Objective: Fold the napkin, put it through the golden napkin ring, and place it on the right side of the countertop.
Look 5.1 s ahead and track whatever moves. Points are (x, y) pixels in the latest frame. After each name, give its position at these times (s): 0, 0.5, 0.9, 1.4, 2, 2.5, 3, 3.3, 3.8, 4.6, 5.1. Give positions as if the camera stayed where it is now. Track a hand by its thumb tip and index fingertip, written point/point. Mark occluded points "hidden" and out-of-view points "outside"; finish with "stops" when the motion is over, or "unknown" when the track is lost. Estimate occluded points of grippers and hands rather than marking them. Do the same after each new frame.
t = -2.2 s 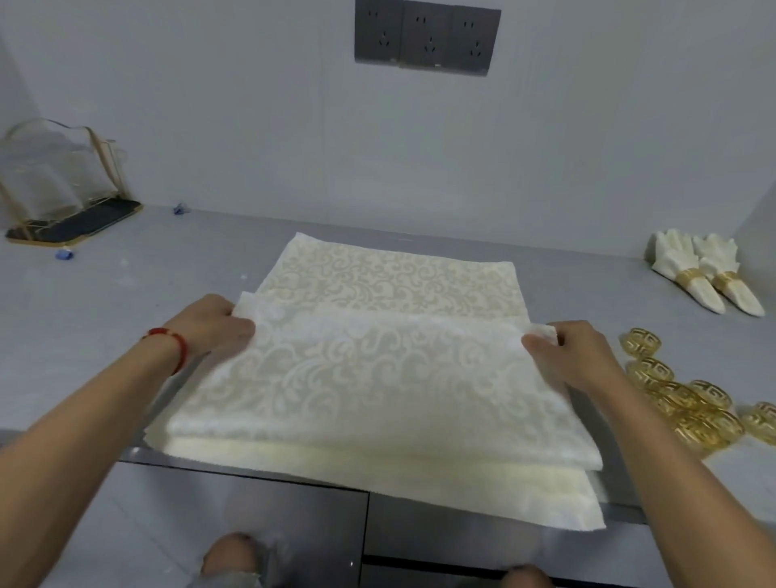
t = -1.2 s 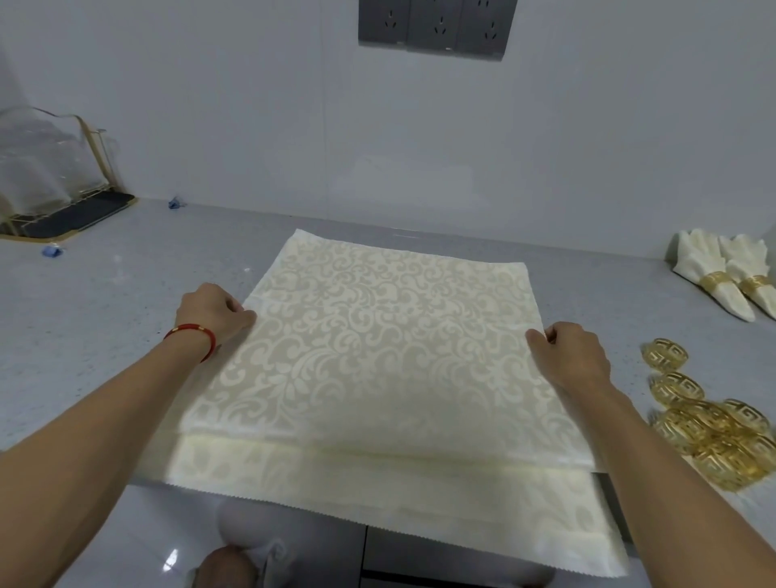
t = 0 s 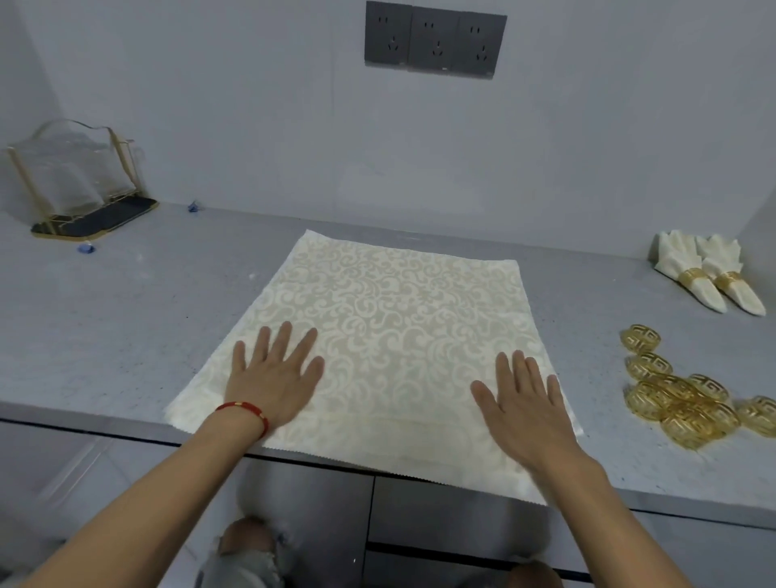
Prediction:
cream patterned napkin: (388, 366) (412, 364) (401, 352) (413, 359) (419, 373) (433, 375) (435, 373) (432, 375) (417, 371) (401, 372) (397, 367)
left hand: (319, 358)/(314, 325) (310, 359)/(307, 328) (268, 288)/(274, 286) (273, 287)/(278, 287) (294, 385)/(295, 368) (284, 393)/(291, 368) (283, 400)/(289, 376) (304, 375)/(311, 354) (359, 365)/(362, 355) stops
right hand: (480, 383)/(507, 352) (348, 370)/(341, 348) (352, 370)/(343, 346) (352, 356)/(349, 342) (373, 367)/(377, 338) (378, 378)/(380, 354) (336, 350)/(345, 319) (338, 359)/(351, 325) (504, 326)/(500, 310) (428, 384)/(428, 383) (406, 427)/(406, 403)

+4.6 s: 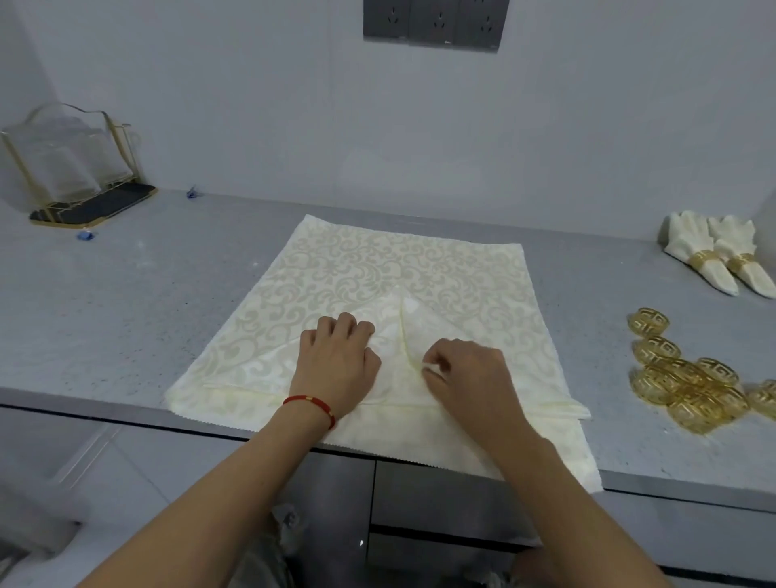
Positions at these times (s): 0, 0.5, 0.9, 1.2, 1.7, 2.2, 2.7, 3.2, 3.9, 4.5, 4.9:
cream patterned napkin: (403, 358) (398, 352) (412, 355) (417, 355) (396, 335) (386, 331) (381, 331) (391, 336) (378, 348) (392, 334) (396, 333)
left hand: (362, 350)/(363, 339) (365, 350)/(360, 343) (399, 368)/(394, 337) (399, 369)/(393, 349) (395, 384)/(402, 359) (385, 384)/(406, 366) (392, 383)/(407, 368) (382, 374)/(396, 345) (275, 368)/(289, 341) (372, 283)/(369, 295) (381, 294)/(376, 303)
right hand: (429, 369)/(430, 368) (407, 412)/(408, 388) (449, 390)/(442, 368) (524, 378)/(525, 367) (474, 288)/(470, 298) (420, 302)/(433, 309) (411, 298)/(416, 314) (400, 352)/(409, 348) (387, 379)/(401, 346) (393, 381)/(403, 351) (409, 363)/(403, 350)

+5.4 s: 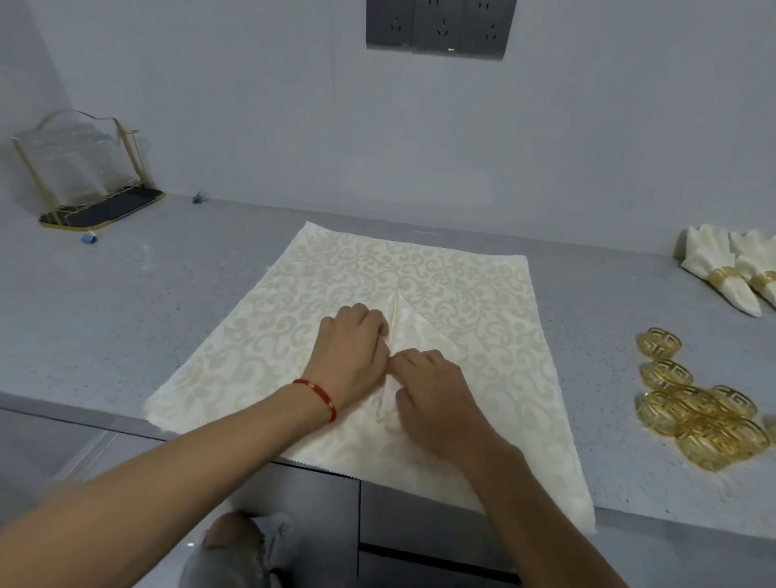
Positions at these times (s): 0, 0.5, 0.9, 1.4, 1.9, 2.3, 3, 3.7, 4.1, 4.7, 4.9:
cream patterned napkin: (394, 352) (394, 353) (443, 369) (452, 380) (454, 381) (459, 383) (462, 381) (456, 380) (450, 377) (443, 370) (432, 369)
left hand: (376, 333)/(380, 336) (393, 380)/(385, 358) (379, 359)/(383, 359) (386, 360)/(381, 363) (382, 357)/(382, 367) (393, 369)/(415, 370) (395, 362)/(411, 371) (375, 367)/(399, 377) (397, 367)/(401, 374) (393, 355)/(409, 364) (390, 356)/(412, 362)
right hand: (405, 384)/(384, 372) (393, 300)/(380, 305) (507, 346)/(519, 360) (514, 363)/(514, 361) (519, 369)/(517, 365) (526, 374)/(520, 364) (526, 371)/(517, 364) (474, 425)/(494, 428) (483, 375)/(489, 372) (495, 388)/(490, 382) (441, 312)/(439, 316)

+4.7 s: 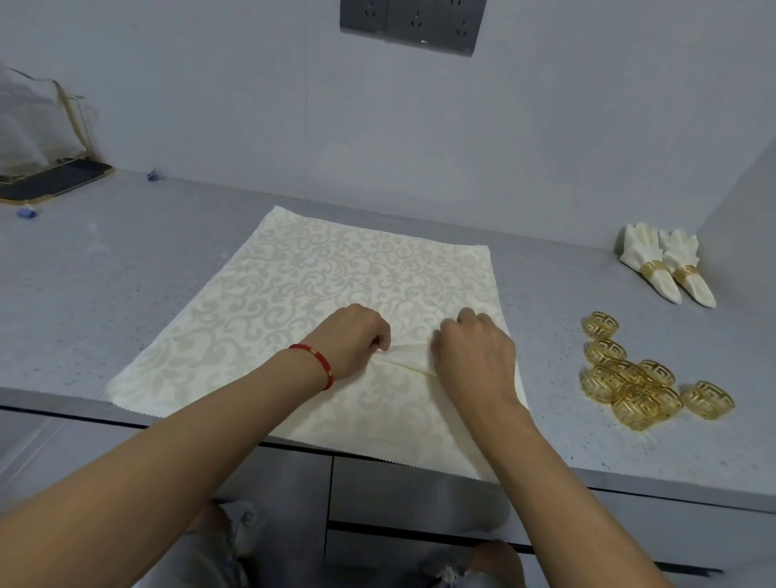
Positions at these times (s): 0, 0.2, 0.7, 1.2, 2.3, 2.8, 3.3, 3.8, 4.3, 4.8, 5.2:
cream patterned napkin: (415, 349) (403, 349) (409, 342) (408, 344) (428, 355) (427, 361) (418, 374) (438, 373) (435, 375) (441, 376) (425, 341)
golden napkin ring: (603, 384) (603, 384) (603, 384) (603, 384) (603, 384) (603, 384) (603, 384) (603, 384) (603, 384) (565, 369) (534, 357)
left hand: (366, 336)/(382, 345) (363, 336)/(384, 342) (377, 331)/(368, 323) (371, 335)/(367, 353) (392, 345)/(389, 332) (388, 344)/(390, 338) (380, 357)/(395, 367) (385, 363)/(380, 361) (393, 364)/(394, 366) (423, 367)/(419, 357) (416, 339)/(420, 352)
right hand: (462, 365)/(458, 358) (413, 295)/(411, 299) (425, 299)/(431, 313) (440, 328)/(433, 309) (427, 345)/(429, 331) (437, 372)/(437, 355) (498, 375)/(473, 384) (447, 370)/(466, 361) (453, 372)/(474, 361) (595, 376)/(598, 369) (537, 351)/(536, 362)

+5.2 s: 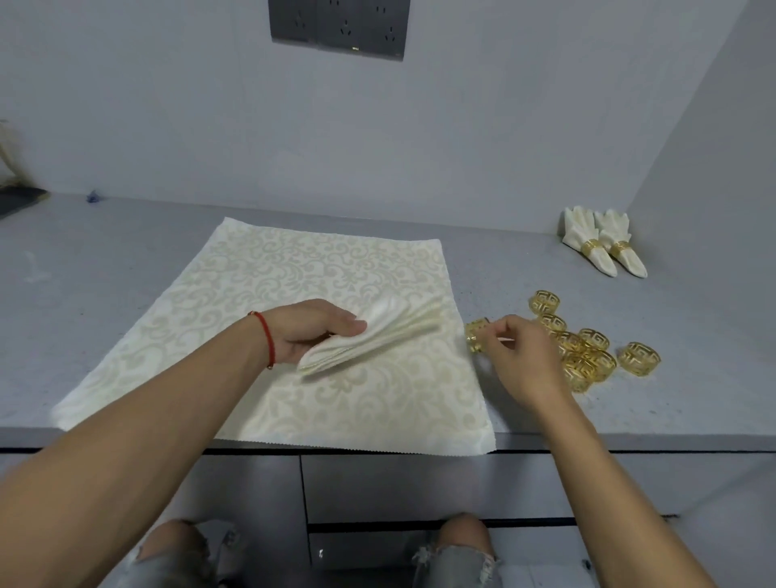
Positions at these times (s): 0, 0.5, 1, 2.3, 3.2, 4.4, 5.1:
cream patterned napkin: (376, 331) (321, 272) (342, 296) (373, 344) (375, 332) (558, 248) (553, 231)
golden napkin ring: (478, 335) (375, 346) (364, 332) (373, 357) (374, 353) (562, 258) (557, 240)
left hand: (367, 330)/(372, 342) (332, 292)/(341, 279) (331, 300)/(341, 283) (337, 334)/(342, 322) (346, 292)/(338, 267) (478, 288)/(475, 286) (480, 286)/(477, 285)
right hand: (480, 329)/(481, 339) (364, 358)/(391, 330) (354, 347)/(372, 320) (406, 336)/(402, 319) (356, 357)/(400, 311) (566, 271)/(585, 270) (568, 252)/(574, 254)

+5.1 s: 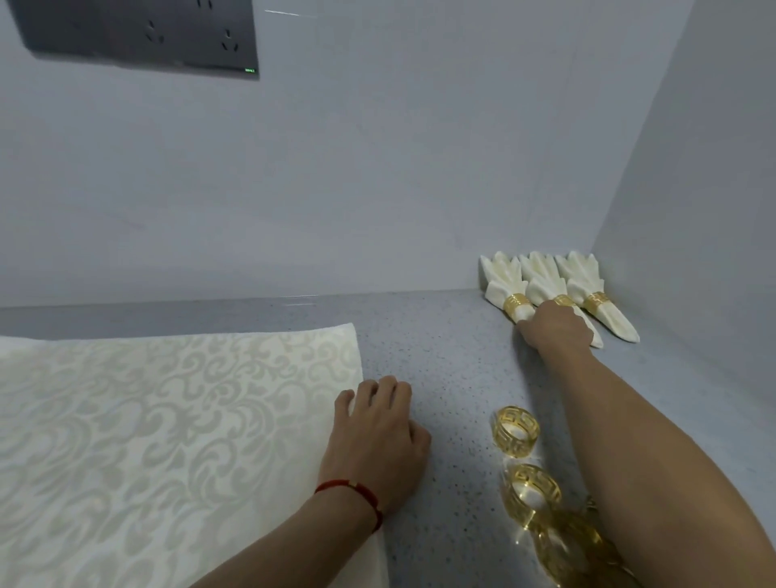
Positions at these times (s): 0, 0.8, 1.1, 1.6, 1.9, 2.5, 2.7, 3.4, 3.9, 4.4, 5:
cream patterned napkin: (170, 449) (170, 449) (170, 449) (188, 457) (215, 458) (207, 549) (222, 512) (240, 498) (238, 497) (223, 498) (221, 490)
left hand: (410, 418)/(408, 406) (340, 405)/(373, 399) outside outside outside outside outside outside outside outside outside
right hand: (534, 321)/(543, 321) outside outside outside outside outside (357, 504)/(399, 563) (361, 449)/(389, 478) (360, 446)/(381, 477) (309, 461)/(340, 440) outside/(333, 527)

